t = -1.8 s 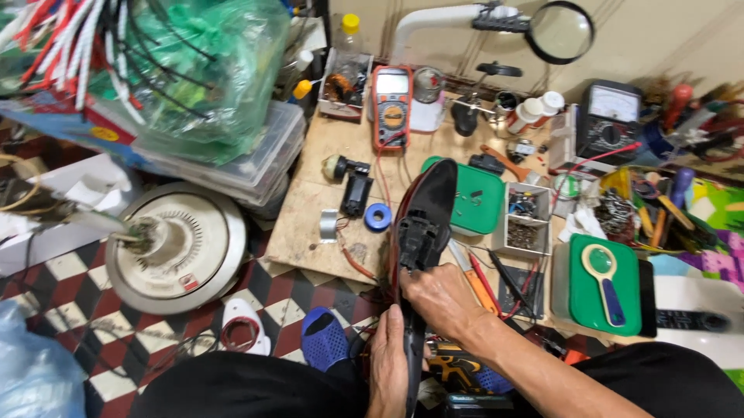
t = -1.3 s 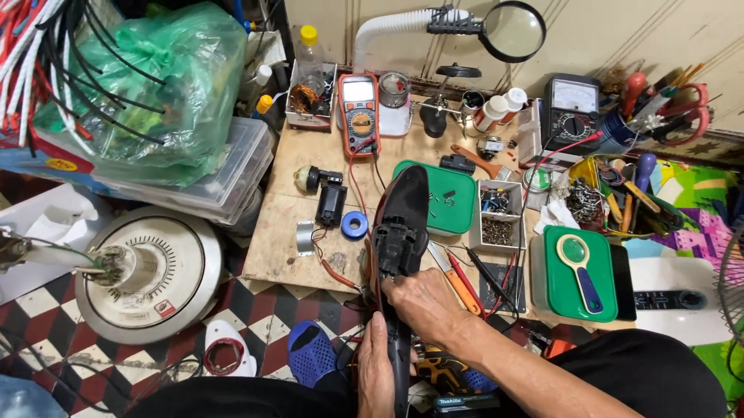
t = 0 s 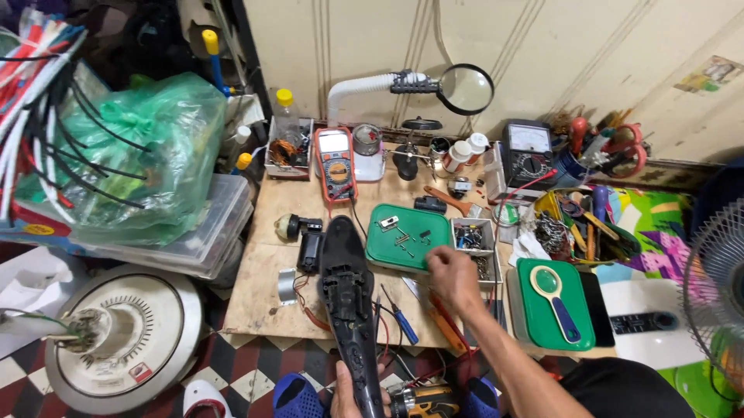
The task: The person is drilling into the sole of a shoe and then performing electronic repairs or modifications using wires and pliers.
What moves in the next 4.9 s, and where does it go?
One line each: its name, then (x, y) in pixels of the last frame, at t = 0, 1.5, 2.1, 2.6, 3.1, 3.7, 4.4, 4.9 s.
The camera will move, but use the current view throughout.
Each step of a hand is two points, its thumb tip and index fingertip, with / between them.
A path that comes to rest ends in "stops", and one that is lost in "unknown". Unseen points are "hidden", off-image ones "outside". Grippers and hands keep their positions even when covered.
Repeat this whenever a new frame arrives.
black and red plastic appliance housing: (349, 311) (367, 299) (363, 301) (347, 299) (337, 305) (389, 305) stops
left hand: (334, 369)/(372, 362) (347, 362)/(376, 360) (345, 360)/(377, 360) (334, 359)/(372, 351) (325, 361)/(365, 350) (359, 363)/(407, 367) (375, 357)/(390, 348) (377, 371)/(389, 348)
right hand: (429, 259)/(423, 261) (378, 357)/(374, 348) (378, 359)/(378, 359) (408, 269)/(406, 275) (426, 259)/(417, 264) (384, 299)/(383, 302) (386, 305)/(382, 303) (385, 305)/(385, 301)

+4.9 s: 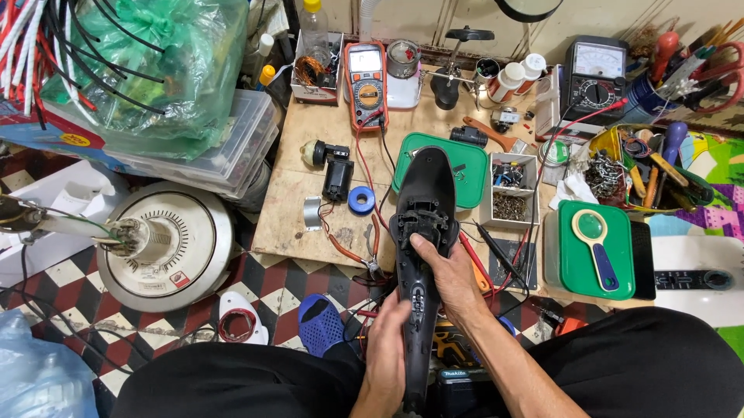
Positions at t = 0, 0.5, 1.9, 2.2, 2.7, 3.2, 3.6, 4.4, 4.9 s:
black and red plastic appliance housing: (420, 247) (417, 248) (426, 250) (425, 250) (436, 249) (447, 252) (443, 250) (434, 251) (446, 248)
left hand: (403, 307)/(416, 286) (414, 311)/(413, 291) (407, 309)/(424, 295) (412, 314)/(424, 297) (423, 325)/(434, 301) (429, 328)/(429, 298) (436, 320)/(431, 292) (414, 326)/(426, 295) (406, 325)/(401, 290)
right hand: (417, 243)/(417, 240) (417, 243)/(415, 245) (429, 235)/(418, 250) (430, 235)/(419, 250) (437, 230)/(418, 245) (449, 223)/(423, 239) (443, 220)/(424, 221) (440, 227)/(431, 247) (453, 225)/(440, 245)

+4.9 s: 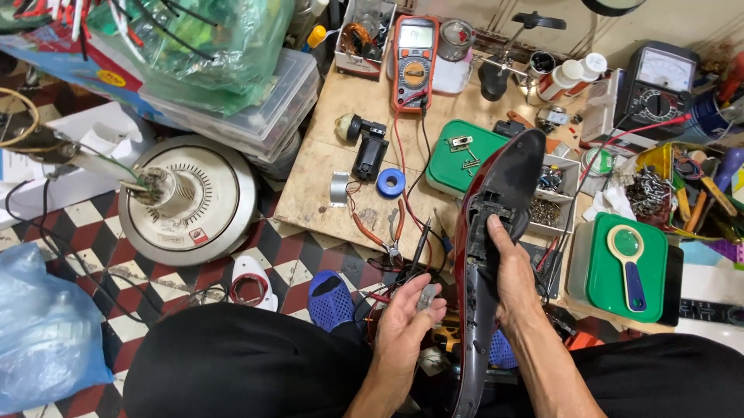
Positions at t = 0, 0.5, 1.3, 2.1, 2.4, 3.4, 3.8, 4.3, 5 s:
black and red plastic appliance housing: (484, 244) (486, 245) (481, 246) (480, 245) (480, 245) (466, 248) stops
small silver switch slider: (428, 296) (421, 283) (412, 285) (415, 285) (415, 285) hidden hidden (429, 325) (435, 306)
left hand: (433, 314)/(430, 279) (412, 292)/(424, 284) (402, 294)/(415, 280) (406, 294)/(415, 280) (406, 294)/(416, 280) (432, 297)/(444, 294) (433, 301)/(450, 297) (452, 313)/(446, 311) (451, 309)/(442, 293)
right hand: (496, 222)/(477, 241) (495, 224)/(471, 238) (491, 223)/(467, 235) (490, 225)/(466, 236) (489, 223)/(467, 235) (482, 233)/(463, 247) (481, 235)/(463, 246) (485, 234)/(473, 237) (491, 236)/(485, 235)

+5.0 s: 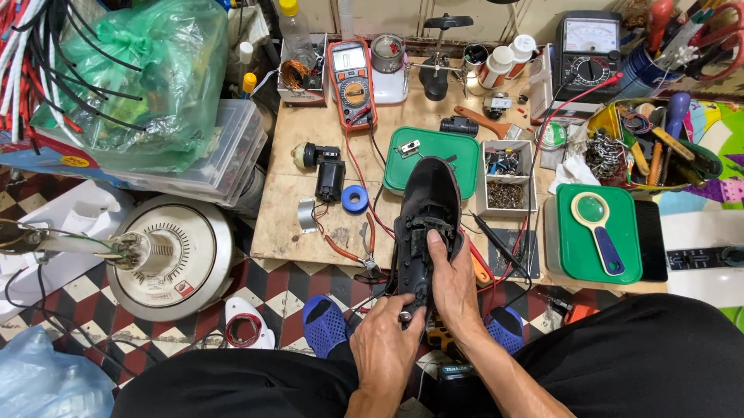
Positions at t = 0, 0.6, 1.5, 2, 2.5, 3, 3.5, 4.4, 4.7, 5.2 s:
small silver switch slider: (405, 316) (398, 314) (386, 312) (384, 313) (371, 314) (373, 315) (364, 317) (373, 319) stops
left hand: (419, 315)/(409, 301) (370, 311)/(373, 301) (371, 300)/(383, 276) (370, 299)/(382, 276) (358, 301)/(368, 276) (367, 303)/(371, 281) (368, 302)/(369, 290) (358, 301)/(376, 288) stops
right hand: (435, 237)/(436, 236) (439, 235)/(428, 237) (429, 239)/(416, 244) stops

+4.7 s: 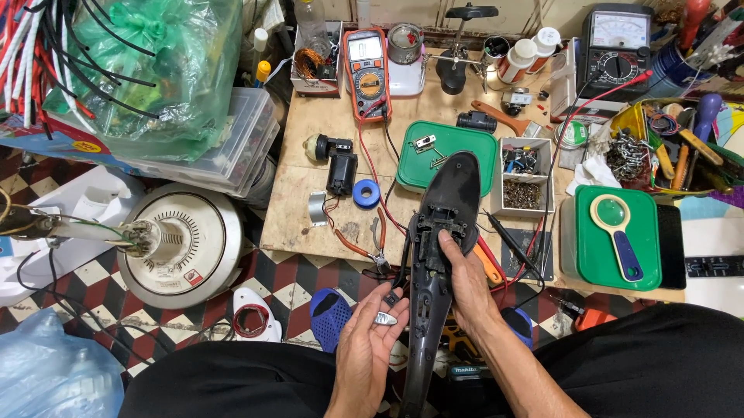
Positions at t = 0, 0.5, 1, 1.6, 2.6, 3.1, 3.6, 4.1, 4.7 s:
black and red plastic appliance housing: (437, 253) (437, 254) (433, 257) (374, 228) (106, 356) (147, 322) stops
small silver switch slider: (385, 318) (384, 317) (380, 321) hidden hidden hidden hidden (398, 269) (434, 260)
left hand: (372, 300)/(389, 287) (366, 299)/(388, 287) (382, 307)/(389, 292) (383, 303)/(381, 301) (172, 351)/(196, 365) unknown
right hand: (445, 237)/(432, 243) (445, 237)/(432, 244) (442, 240)/(430, 246) (383, 197)/(374, 212) (416, 249)/(411, 245) (422, 288)/(417, 286) (437, 271)/(424, 268) (428, 283)/(431, 261) (438, 273)/(438, 252)

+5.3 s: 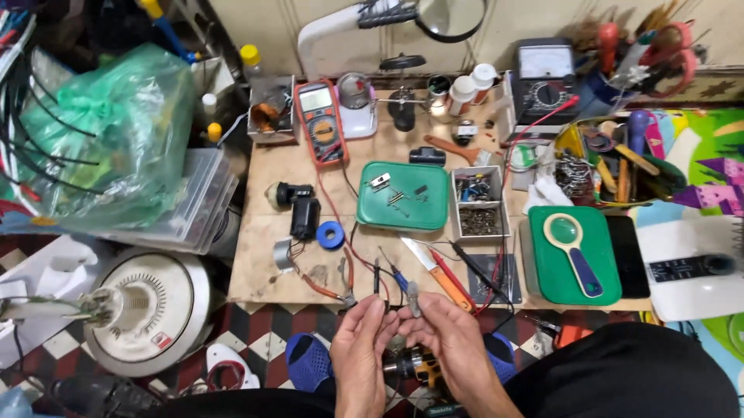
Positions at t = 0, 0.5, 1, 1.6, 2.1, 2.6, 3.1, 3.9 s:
small black plastic switch piece: (385, 307) (392, 303) (398, 306) stops
left hand: (376, 309)/(378, 299) (393, 317)/(388, 295) (401, 321)/(395, 298) (399, 320)/(392, 296) (405, 324)/(392, 296) (410, 321)/(400, 305) (404, 319)/(396, 299) (403, 322)/(398, 298)
right hand: (424, 302)/(411, 299) (421, 306)/(414, 294) (418, 307)/(412, 295) (413, 312)/(410, 294) (410, 316)/(407, 301) (414, 317)/(412, 302) (414, 317)/(406, 305) (417, 312)/(411, 308)

